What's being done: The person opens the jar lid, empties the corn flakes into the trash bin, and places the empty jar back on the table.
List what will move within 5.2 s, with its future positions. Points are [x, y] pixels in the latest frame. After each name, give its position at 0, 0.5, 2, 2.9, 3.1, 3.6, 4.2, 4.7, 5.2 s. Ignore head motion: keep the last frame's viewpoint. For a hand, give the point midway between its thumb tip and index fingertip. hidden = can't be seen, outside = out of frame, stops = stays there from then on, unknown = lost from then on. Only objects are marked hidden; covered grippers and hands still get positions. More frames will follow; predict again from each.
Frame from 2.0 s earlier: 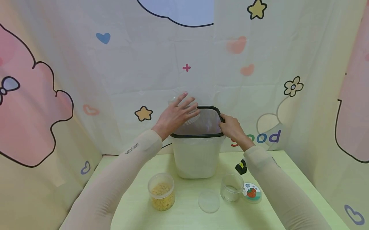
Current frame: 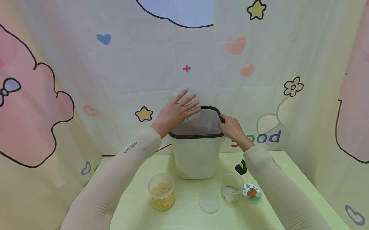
empty clear plastic jar: [186, 107] [186, 109] [182, 113] [183, 114] [184, 113] [182, 110] [180, 110] [177, 111] [176, 111]
left hand: [188, 114] [189, 115] [185, 117] [186, 120] [186, 119] [184, 114] [179, 111] [175, 111] [173, 111]

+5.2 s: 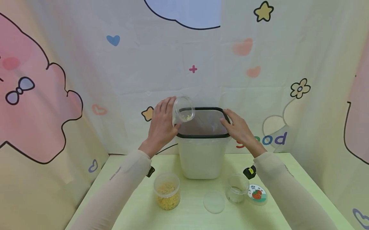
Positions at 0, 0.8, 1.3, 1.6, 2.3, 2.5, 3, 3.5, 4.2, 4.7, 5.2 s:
empty clear plastic jar: [183, 111] [185, 118] [184, 127] [185, 135] [186, 152] [187, 157] [186, 166] [186, 173] [191, 182] [194, 185] [194, 185]
left hand: [180, 111] [183, 119] [183, 127] [184, 134] [187, 150] [188, 155] [187, 165] [187, 171] [192, 179] [193, 182] [194, 182]

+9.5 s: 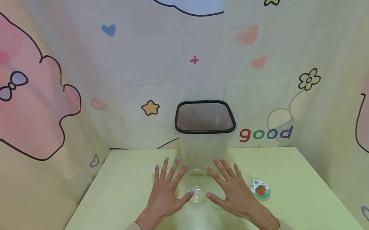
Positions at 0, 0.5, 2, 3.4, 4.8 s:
clear jar of corn flakes: [165, 186] [165, 186] [165, 186] [165, 184] [164, 177]
left hand: [191, 175] [179, 173] [162, 173] [168, 177] [168, 171]

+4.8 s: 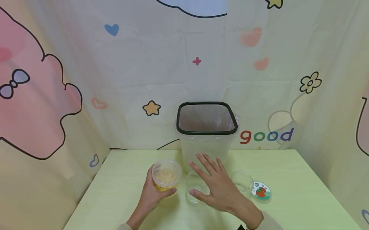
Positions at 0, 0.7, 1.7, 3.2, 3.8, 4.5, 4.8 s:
clear jar of corn flakes: [166, 178] [173, 175] [185, 171] [188, 168] stops
translucent lid of the corn flakes jar: [167, 173] [175, 170] [192, 168] [200, 169] stops
left hand: [169, 172] [177, 169] [192, 166] [201, 166] stops
right hand: [190, 173] [186, 169] [188, 163] [199, 161] [200, 163] [198, 172] [198, 173]

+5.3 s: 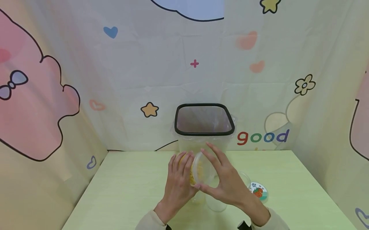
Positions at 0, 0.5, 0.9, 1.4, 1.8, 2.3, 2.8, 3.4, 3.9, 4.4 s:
right hand: [198, 164] [201, 158] [199, 161] [197, 169] [199, 172] [200, 169] [202, 158] [199, 165] [199, 172] [199, 168]

